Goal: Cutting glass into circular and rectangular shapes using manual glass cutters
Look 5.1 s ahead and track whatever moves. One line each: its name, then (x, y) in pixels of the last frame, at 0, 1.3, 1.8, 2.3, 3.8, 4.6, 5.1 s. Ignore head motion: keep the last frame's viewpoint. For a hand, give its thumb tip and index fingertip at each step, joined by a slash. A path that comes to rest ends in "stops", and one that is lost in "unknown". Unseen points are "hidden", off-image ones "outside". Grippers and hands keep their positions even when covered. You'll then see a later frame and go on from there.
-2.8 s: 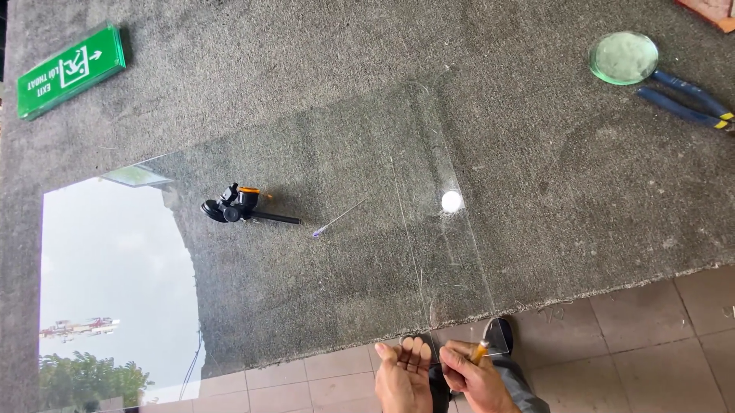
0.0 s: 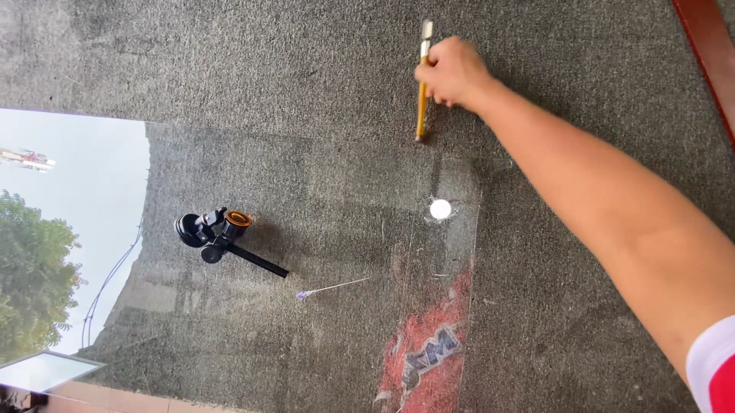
yellow-handled glass cutter: (424, 83) (417, 107) (417, 107) (417, 107) (426, 119) (638, 200) outside
glass strip with rounded end: hidden hidden (435, 322) (434, 325) (445, 355) stops
glass offcut with concave edges: hidden hidden hidden (463, 191) (539, 140) stops
right hand: (419, 78)/(421, 87) (427, 98)/(431, 112) (432, 146)/(447, 147) (469, 157)/(486, 154) (417, 108)/(422, 93) (631, 226)/(614, 214) (646, 411)/(637, 410)

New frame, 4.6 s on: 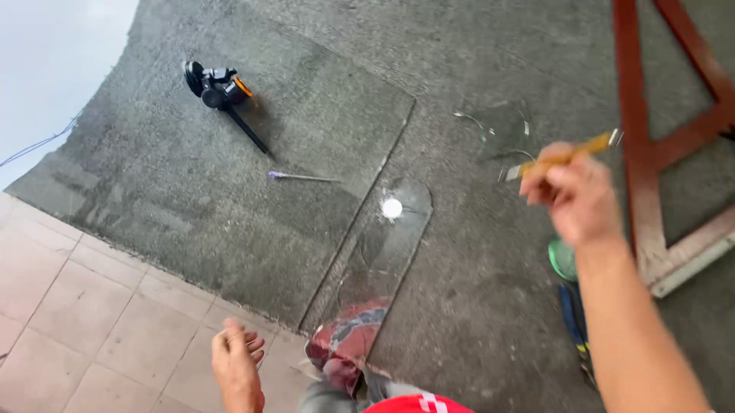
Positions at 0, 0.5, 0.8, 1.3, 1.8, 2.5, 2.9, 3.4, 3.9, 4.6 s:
yellow-handled glass cutter: (563, 157) (531, 359) (514, 366) (472, 353) (437, 351) (429, 356) (449, 372) (391, 346) (384, 348) (403, 349)
glass strip with rounded end: (373, 275) (373, 275) (393, 278) (399, 275) (399, 280) (398, 279) (398, 281) stops
left hand: (233, 321)/(248, 335) (322, 363)/(329, 358) (346, 359)/(348, 357) (356, 355)/(353, 353) stops
right hand: (553, 176)/(544, 168) (515, 348)/(508, 348) (493, 362)/(484, 344) (446, 352)/(446, 357) (412, 353)/(414, 352) (404, 352)/(417, 355) (422, 369)/(435, 371) (369, 346)/(377, 345) (361, 347)/(371, 346) (387, 347)/(390, 349)

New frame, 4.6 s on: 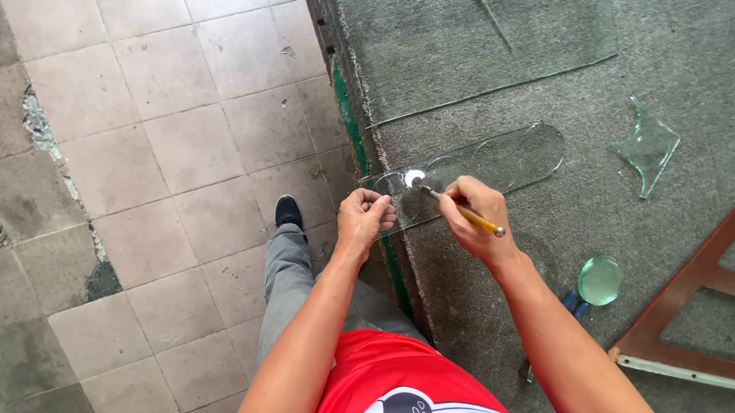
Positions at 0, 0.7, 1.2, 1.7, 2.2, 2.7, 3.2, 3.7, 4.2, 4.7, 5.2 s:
yellow-handled glass cutter: (462, 210) (539, 258) (513, 385) (491, 354) (481, 339) (484, 369) outside outside outside outside outside
glass strip with rounded end: (469, 172) (489, 172) stops
small clear round-scored glass piece: hidden (419, 230) (509, 276) (505, 279) (501, 279) (485, 281) (445, 351) outside outside outside outside
left hand: (387, 198)/(384, 202) (400, 229)/(402, 226) (480, 274)/(469, 271) (422, 279)/(417, 273) (485, 268)/(503, 247) (473, 272)/(495, 241) (450, 333)/(448, 325) (421, 398)/(420, 389) outside outside outside
right hand: (447, 199)/(449, 203) (524, 234)/(516, 224) (510, 360)/(516, 362) (495, 331)/(497, 336) (487, 317)/(487, 330) (480, 348)/(486, 346) outside outside outside outside outside

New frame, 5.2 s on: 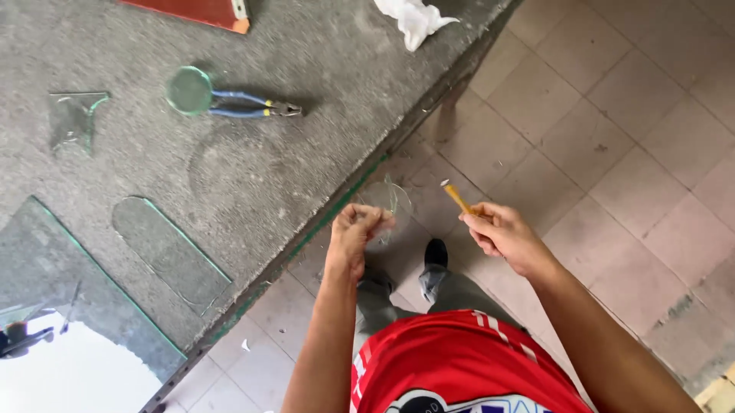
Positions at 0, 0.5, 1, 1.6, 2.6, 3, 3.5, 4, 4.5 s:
yellow-handled glass cutter: (469, 211) (446, 204) (471, 195) (426, 199) (179, 196) (181, 231) (189, 267) (191, 281) (196, 284)
glass strip with rounded end: (170, 254) (170, 254) (170, 254) (170, 254) (176, 249) (201, 263) (195, 271) stops
small clear round-scored glass piece: (384, 210) (397, 216) (338, 212) (277, 156) stops
left hand: (382, 209)/(378, 208) (395, 217)/(386, 213) (328, 210)/(323, 208) (215, 198)/(201, 196) (208, 286)/(222, 294) (242, 307)/(252, 310) (231, 312)/(242, 309) stops
right hand: (464, 216)/(460, 217) (428, 207)/(426, 211) (449, 204)/(457, 214) (413, 197)/(412, 212) (174, 215)/(177, 217) (179, 250)/(185, 250) (193, 284)/(189, 285) (193, 296)/(189, 295) (198, 299)/(196, 292)

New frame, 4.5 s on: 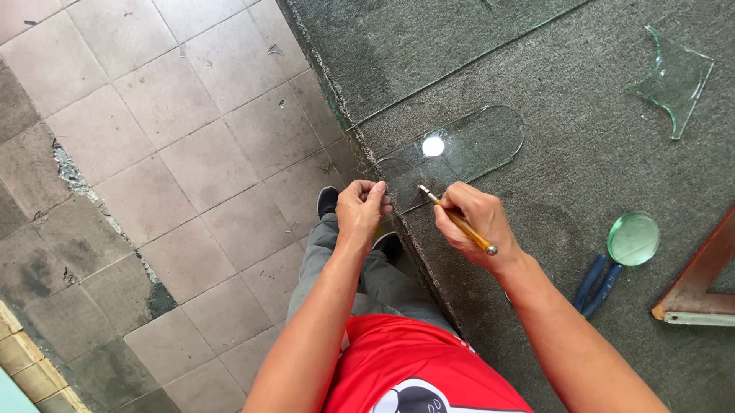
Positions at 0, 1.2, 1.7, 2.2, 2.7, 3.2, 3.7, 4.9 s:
yellow-handled glass cutter: (458, 220) (437, 178) (460, 196) (462, 206) (551, 251) (525, 352) (511, 317) (489, 387)
glass strip with rounded end: (446, 159) (441, 162) (440, 165) (438, 173) (453, 159) stops
small clear round-scored glass piece: hidden hidden hidden hidden (419, 215) (488, 236) (490, 236) (465, 280)
left hand: (381, 184)/(382, 191) (382, 188)/(384, 194) (378, 190)/(380, 195) (365, 201)/(369, 206) (407, 231)/(409, 224) (475, 260)/(462, 274) (482, 229)/(497, 211) (472, 257)/(469, 251)
right hand: (436, 206)/(448, 214) (413, 164)/(424, 169) (441, 178)/(437, 174) (463, 206)/(445, 160) (541, 223)/(523, 217) (514, 324)/(516, 327) (510, 294)/(512, 301) (489, 375)/(472, 367)

